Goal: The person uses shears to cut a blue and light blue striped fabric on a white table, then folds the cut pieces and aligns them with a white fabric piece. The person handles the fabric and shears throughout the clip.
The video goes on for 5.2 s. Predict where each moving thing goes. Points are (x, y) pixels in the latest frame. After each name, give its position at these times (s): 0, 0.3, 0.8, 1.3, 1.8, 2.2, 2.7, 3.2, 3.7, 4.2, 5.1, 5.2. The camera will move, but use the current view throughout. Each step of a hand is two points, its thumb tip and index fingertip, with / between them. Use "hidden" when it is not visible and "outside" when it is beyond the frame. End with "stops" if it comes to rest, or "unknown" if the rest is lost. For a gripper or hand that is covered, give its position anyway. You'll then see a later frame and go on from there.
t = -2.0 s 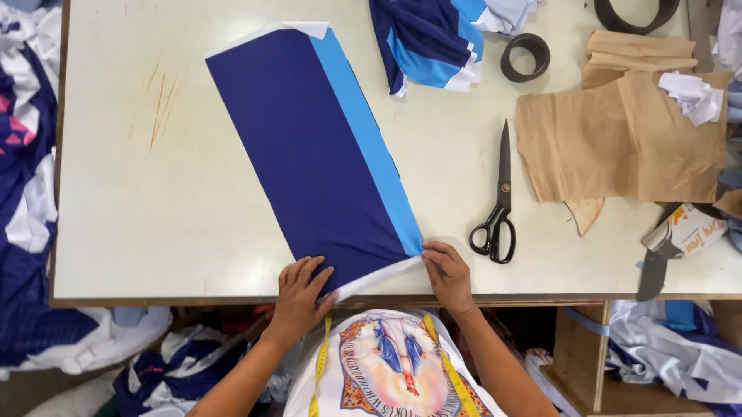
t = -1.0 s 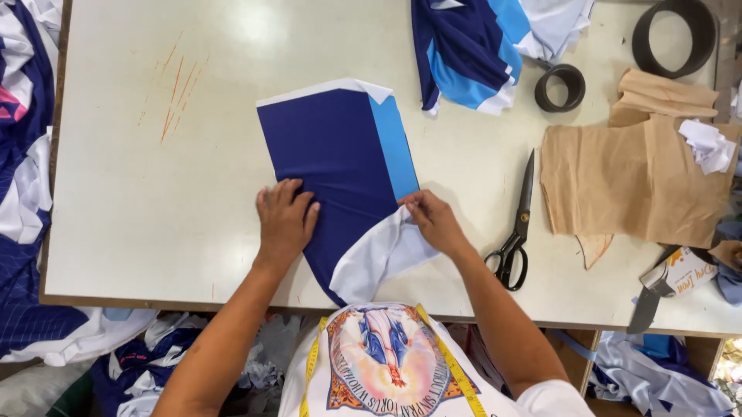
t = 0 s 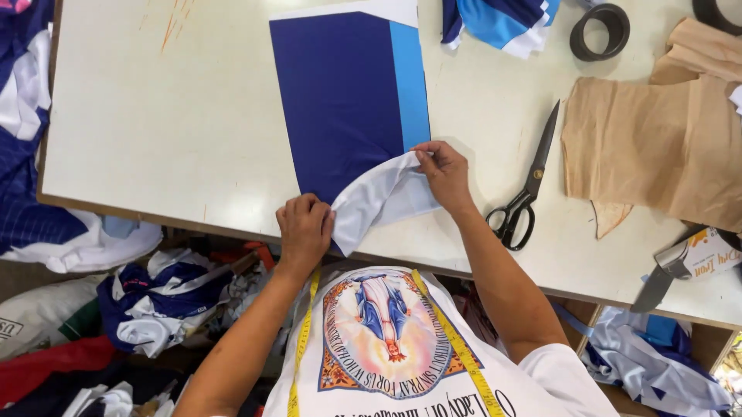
navy fabric panel with light blue stripe: (351, 127) (359, 151) (362, 158) (356, 117) (352, 94) (355, 91) (350, 92) (356, 124) (362, 116) (361, 121) (299, 55) (292, 48)
left hand: (333, 213)/(326, 210) (327, 279)/(327, 275) (317, 284)/(318, 279) (297, 82)/(293, 83) (283, 45)/(281, 45) (282, 41)/(280, 43) (286, 45)/(286, 26) (288, 69)/(294, 56) (389, 112)/(393, 91) (403, 119)/(407, 90) (343, 24)/outside (326, 22)/outside
right hand: (419, 152)/(417, 150) (455, 255)/(453, 251) (451, 258)/(447, 253) (422, 56)/(418, 48) (410, 17)/(409, 4) (410, 14)/outside (360, 135)/(357, 105) (363, 169)/(361, 140) (417, 214)/(415, 198) (427, 229)/(433, 204) (449, 98)/(458, 74) (450, 64)/(465, 35)

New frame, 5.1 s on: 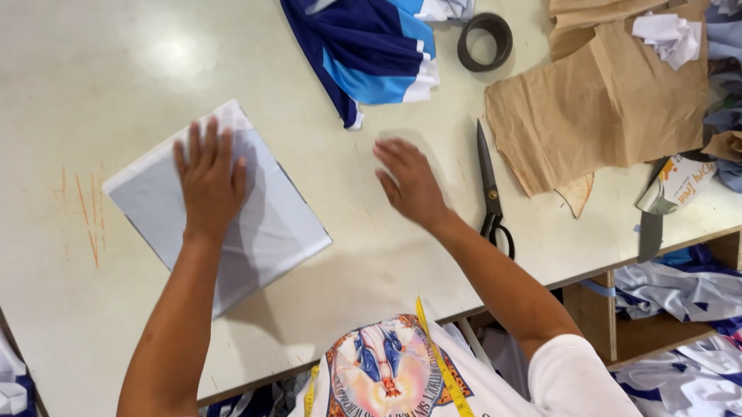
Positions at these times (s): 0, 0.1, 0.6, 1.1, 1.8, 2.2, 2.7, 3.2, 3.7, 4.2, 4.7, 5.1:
navy fabric panel with light blue stripe: (220, 208) (210, 205) (98, 138) (138, 188) stops
navy fabric panel with light blue stripe: (362, 52) (362, 52) (350, 166) (389, 239) (537, 214) (539, 287) (564, 290) (345, 270) (368, 296) (449, 404) outside (410, 353)
crumpled navy and light blue fabric piece: hidden hidden hidden (297, 235) (343, 262) (389, 100) (416, 98) stops
left hand: (245, 162)/(233, 133) (229, 170)/(213, 145) (201, 116)/(178, 93) (328, 279)/(312, 273) (344, 288)/(318, 263) (394, 120)/(383, 94) (437, 335)/(424, 333) (365, 298)/(350, 272) (370, 321)/(366, 312) (448, 401)/(450, 381) outside outside
right hand: (375, 175)/(372, 152) (360, 145)/(360, 116) (366, 263)/(366, 235) (492, 227)/(487, 222) (636, 235)/(668, 227) (655, 286)/(621, 283) (674, 259)/(654, 251) (470, 268)/(464, 263) (495, 271)/(496, 260) (518, 381)/(499, 374) outside (575, 368)/(562, 386)

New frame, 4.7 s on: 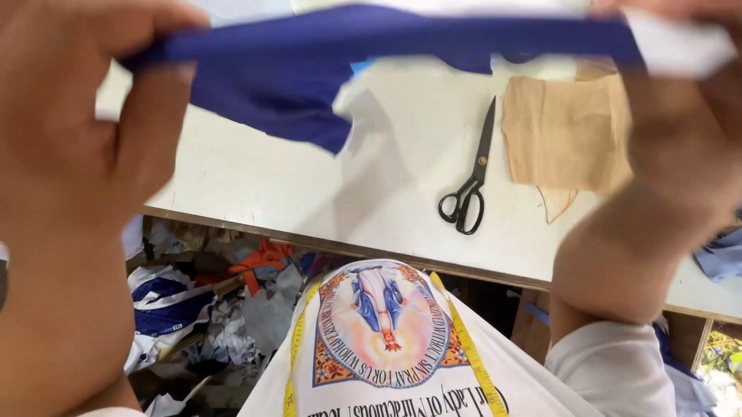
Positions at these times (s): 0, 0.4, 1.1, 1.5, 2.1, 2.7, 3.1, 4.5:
navy fabric panel with light blue stripe: (348, 58) (353, 159) (325, 130) (331, 137) (342, 158) (335, 170) (345, 170) (362, 157)
left hand: (179, 56)/(195, 36) (293, 250)/(306, 245) (296, 142)/(289, 117) (304, 175)/(299, 152) (310, 250)/(306, 254) (293, 270)/(293, 258) (273, 242)/(279, 250) (336, 263)/(334, 258)
right hand: (649, 75)/(679, 51) (482, 236)/(464, 237) (366, 165)/(369, 133) (371, 193)/(378, 153) (392, 214)/(403, 207) (390, 257)/(390, 256) (352, 281)/(352, 275) (450, 227)/(457, 209)

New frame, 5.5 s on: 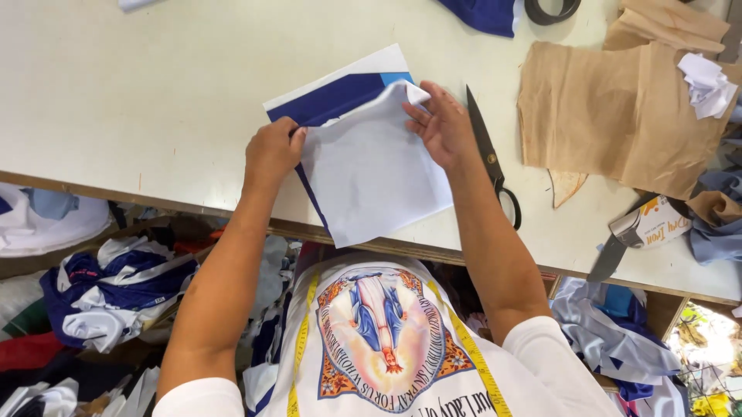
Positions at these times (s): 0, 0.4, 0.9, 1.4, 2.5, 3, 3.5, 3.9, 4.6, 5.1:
navy fabric panel with light blue stripe: (362, 153) (359, 143) (358, 129) (357, 124) (348, 134) (346, 133) (346, 117) (347, 111) (331, 105) (308, 101)
left hand: (304, 132)/(297, 133) (296, 120)/(287, 122) (299, 131)/(297, 130) (278, 109)/(277, 114) (267, 96)/(260, 95) (269, 66)/(262, 64) (268, 39)/(267, 41) (315, 35)/(311, 14) (366, 107)/(376, 77) (311, 161)/(315, 133)
right hand: (436, 90)/(429, 84) (416, 111)/(414, 97) (416, 66)/(415, 63) (405, 54)/(412, 41) (359, 118)/(367, 84) (387, 79)/(388, 56) (400, 42)/(405, 43) (425, 75)/(425, 59) (430, 100)/(426, 95) (398, 89)/(407, 86)

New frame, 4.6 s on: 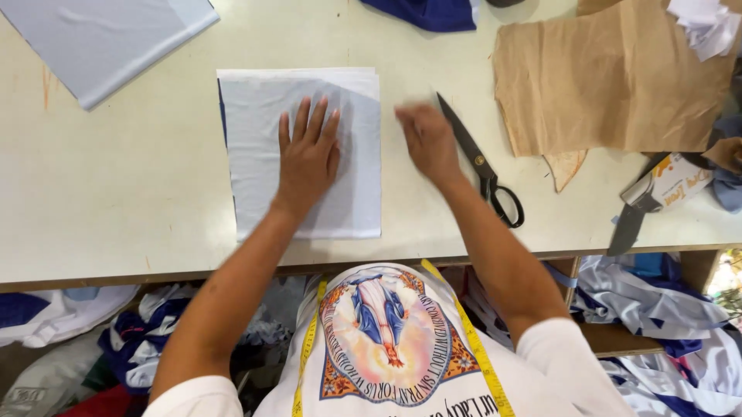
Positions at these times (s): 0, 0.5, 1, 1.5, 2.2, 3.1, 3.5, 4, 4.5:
navy fabric panel with light blue stripe: (301, 153) (279, 153) (287, 181) (300, 195) (182, 122) (191, 279) (28, 250) (108, 209) (94, 199)
left hand: (336, 144)/(338, 114) (297, 208)/(294, 181) (317, 147)/(303, 97) (271, 177)/(265, 164) (79, 96)/(77, 91) (67, 294)/(59, 285) outside (63, 129)/(56, 127) (20, 138)/(23, 142)
right hand: (400, 121)/(394, 117) (365, 117)/(373, 111) (332, 125)/(334, 97) (334, 201)/(327, 192) (214, 59)/(212, 54) (317, 273)/(312, 266) (174, 284)/(172, 283) (206, 217)/(211, 214) (209, 217)/(215, 216)

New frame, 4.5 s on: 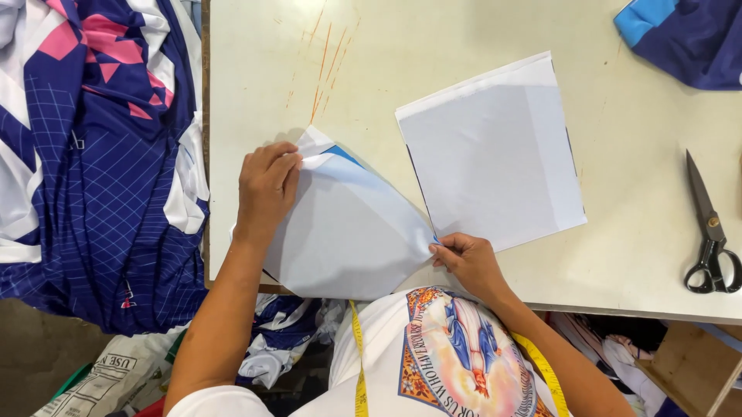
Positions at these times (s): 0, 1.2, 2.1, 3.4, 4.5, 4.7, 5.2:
navy fabric panel with light blue stripe: (342, 220) (347, 216) (518, 165) (524, 166) (515, 164) (529, 164) (523, 154)
left hand: (299, 158)/(301, 162) (293, 128)/(291, 127) (529, 67)/(525, 68) (542, 78)/(545, 63) (525, 70)/(537, 51) (543, 83)/(550, 51) (539, 213)/(560, 183)
right hand: (434, 248)/(433, 245) (440, 247)/(441, 240) (579, 224)/(575, 228) (580, 220)/(578, 224) (587, 225)/(585, 227) (589, 224)/(589, 224) (592, 221)/(588, 222)

